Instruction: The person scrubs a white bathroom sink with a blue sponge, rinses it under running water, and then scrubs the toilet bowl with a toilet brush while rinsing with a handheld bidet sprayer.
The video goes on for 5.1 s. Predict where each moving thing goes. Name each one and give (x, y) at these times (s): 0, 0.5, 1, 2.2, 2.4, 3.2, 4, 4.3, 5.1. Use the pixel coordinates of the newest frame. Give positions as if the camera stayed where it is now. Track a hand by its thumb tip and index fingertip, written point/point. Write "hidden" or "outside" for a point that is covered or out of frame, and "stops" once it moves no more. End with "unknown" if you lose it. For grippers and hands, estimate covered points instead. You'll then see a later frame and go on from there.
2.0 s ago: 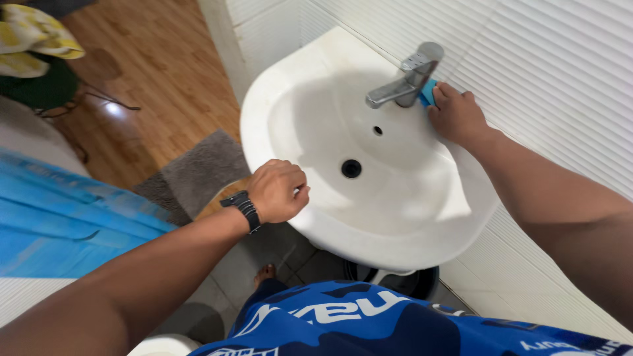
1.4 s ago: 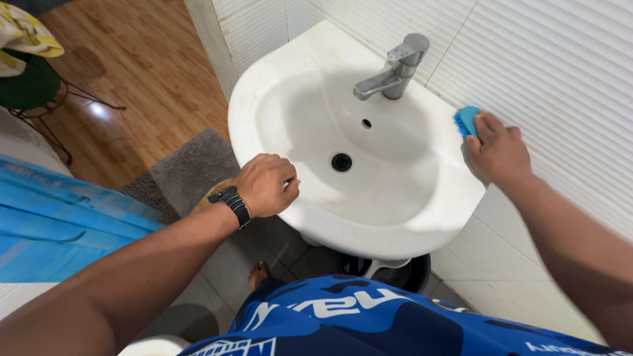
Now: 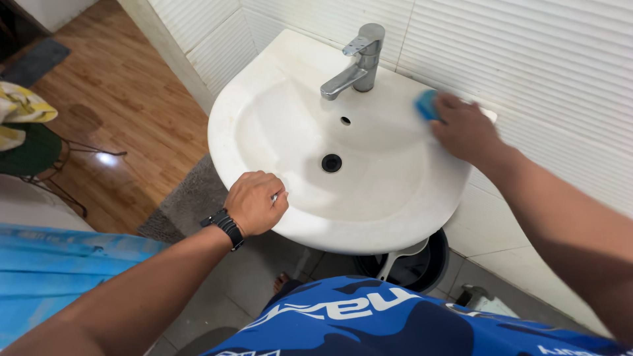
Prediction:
blue scrub brush: (429, 106) (426, 118) (329, 101) (293, 142) (293, 167) (272, 155) (279, 97) (312, 148) (275, 99)
left hand: (284, 194)/(278, 199) (282, 193)/(276, 198) (265, 188)/(259, 192) (232, 171)/(229, 174) (220, 157)/(218, 159) (213, 157)/(209, 157) (221, 155)/(218, 156) (222, 159)/(218, 161) (218, 160)/(213, 161)
right hand: (437, 125)/(439, 100) (421, 140)/(426, 111) (333, 117)/(335, 94) (280, 158)/(299, 144) (290, 177)/(301, 152) (269, 171)/(280, 147) (290, 130)/(282, 99) (325, 171)/(318, 147) (292, 124)/(278, 102)

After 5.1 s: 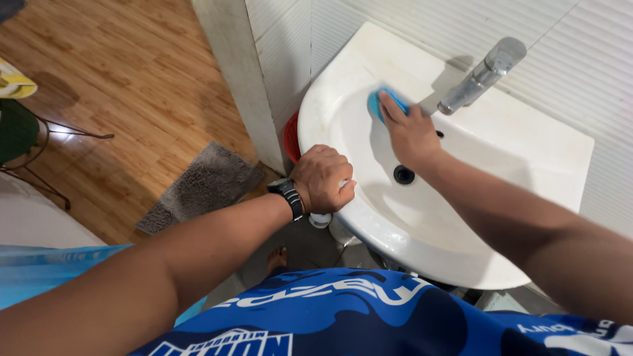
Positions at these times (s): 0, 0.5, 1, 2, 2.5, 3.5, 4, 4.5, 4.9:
blue scrub brush: (387, 105) (365, 128) (366, 141) (358, 162) (351, 158) (472, 171) (473, 175) (455, 188) (399, 214)
right hand: (404, 135)/(389, 109) (358, 157)/(376, 114) (362, 164)/(374, 122) (362, 174)/(363, 161) (357, 173)/(360, 154) (502, 189)/(476, 166) (492, 195)/(475, 181) (469, 207)/(456, 191) (418, 224)/(414, 213)

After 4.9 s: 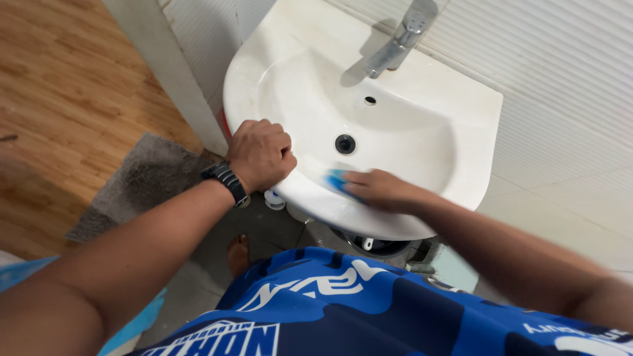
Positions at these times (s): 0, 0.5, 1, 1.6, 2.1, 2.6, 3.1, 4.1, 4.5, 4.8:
blue scrub brush: (341, 183) (340, 168) (356, 161) (323, 120) (342, 146) (387, 147) (361, 151) (356, 141) (336, 115) (322, 125)
chrome faucet lever: (418, 18) (418, 18) (418, 18) (418, 18) (418, 18) (418, 18) (432, 2) (418, 5) stops
left hand: (289, 151)/(282, 157) (295, 152)/(287, 156) (291, 152)/(284, 157) (282, 153)/(276, 156) (287, 156)/(282, 161) (399, 70)/(405, 39) (442, 3)/(426, 0) (363, 91)/(357, 104) (339, 75)/(339, 88) (326, 88)/(325, 103)
right hand: (358, 190)/(356, 180) (339, 186)/(343, 161) (347, 182)/(358, 153) (302, 143)/(325, 114) (334, 169)/(344, 140) (397, 172)/(387, 146) (372, 93)/(366, 89) (363, 161)/(371, 141) (341, 116)/(337, 119) (366, 89)/(360, 86)

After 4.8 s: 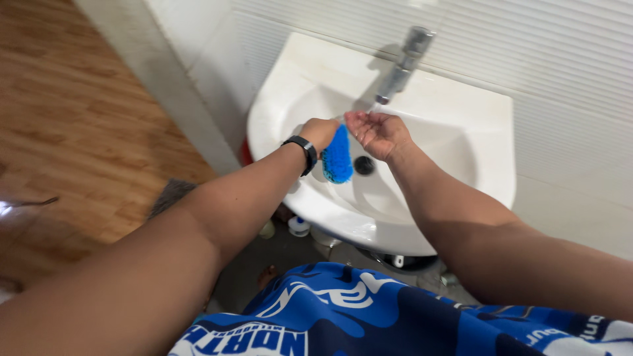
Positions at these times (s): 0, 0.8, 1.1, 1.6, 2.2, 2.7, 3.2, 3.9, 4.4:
blue scrub brush: (337, 154) (294, 122) (293, 115) (284, 108) (298, 134) (294, 137) (295, 139) (336, 164) (391, 160)
left hand: (337, 120)/(337, 133) (286, 85)/(292, 101) (280, 79)/(286, 93) (272, 69)/(277, 86) (308, 97)/(300, 117) (302, 101)/(298, 115) (301, 103)/(295, 119) (338, 134)/(334, 147) (357, 115)/(363, 120)
right hand: (374, 115)/(368, 114) (347, 121)/(335, 127) (337, 119)/(322, 121) (302, 208)/(316, 175) (376, 117)/(369, 118) (402, 184)/(399, 186) (418, 186)/(418, 157) (356, 114)/(355, 114) (373, 158)/(387, 154)

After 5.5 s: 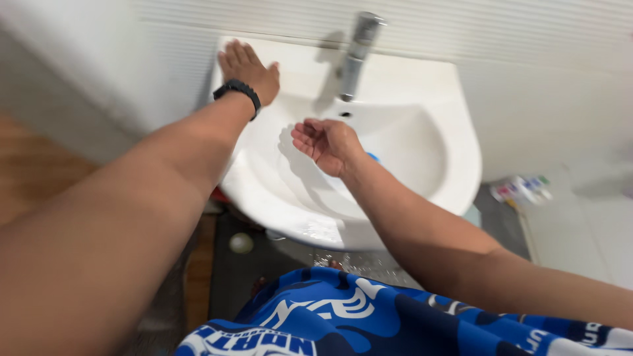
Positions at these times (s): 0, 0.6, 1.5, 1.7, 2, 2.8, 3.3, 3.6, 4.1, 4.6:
blue scrub brush: (371, 158) (371, 158) (371, 158) (371, 158) (371, 158) (336, 163) (365, 153) (349, 156) (271, 167) (225, 169)
left hand: (280, 68)/(252, 45) (268, 64)/(247, 39) (311, 129)/(308, 84) (318, 140)/(310, 95) (339, 162)/(336, 133) (335, 146)/(319, 161) (359, 135)/(345, 144) (343, 135)/(330, 148) (275, 162)/(261, 153) (234, 136)/(237, 148)
right hand: (316, 120)/(307, 119) (337, 96)/(331, 93) (397, 75)/(420, 62) (388, 66)/(422, 55) (415, 83)/(428, 63) (341, 105)/(333, 106) (416, 144)/(397, 127) (406, 205)/(397, 186) (345, 198)/(338, 197) (294, 134)/(285, 139)

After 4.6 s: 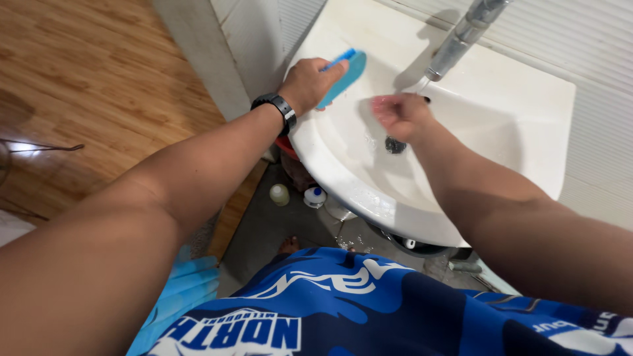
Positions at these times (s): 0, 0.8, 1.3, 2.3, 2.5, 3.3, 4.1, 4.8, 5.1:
blue scrub brush: (339, 79) (338, 69) (344, 78) (397, 125) (392, 135) (358, 115) (379, 164) (351, 159) (415, 156)
left hand: (347, 65)/(340, 82) (340, 58)/(324, 77) (351, 87)/(337, 79) (370, 130)/(359, 128) (340, 126)/(339, 117) (328, 110)/(328, 90) (335, 156)/(327, 160) (356, 146)/(347, 139) (354, 149)/(339, 149)
right hand: (386, 98)/(376, 99) (332, 168)/(351, 156) (421, 186)/(423, 186) (404, 144)/(403, 118) (398, 149)/(390, 126) (349, 129)/(351, 109) (380, 172)/(380, 149) (358, 160)/(354, 137) (417, 170)/(415, 147)

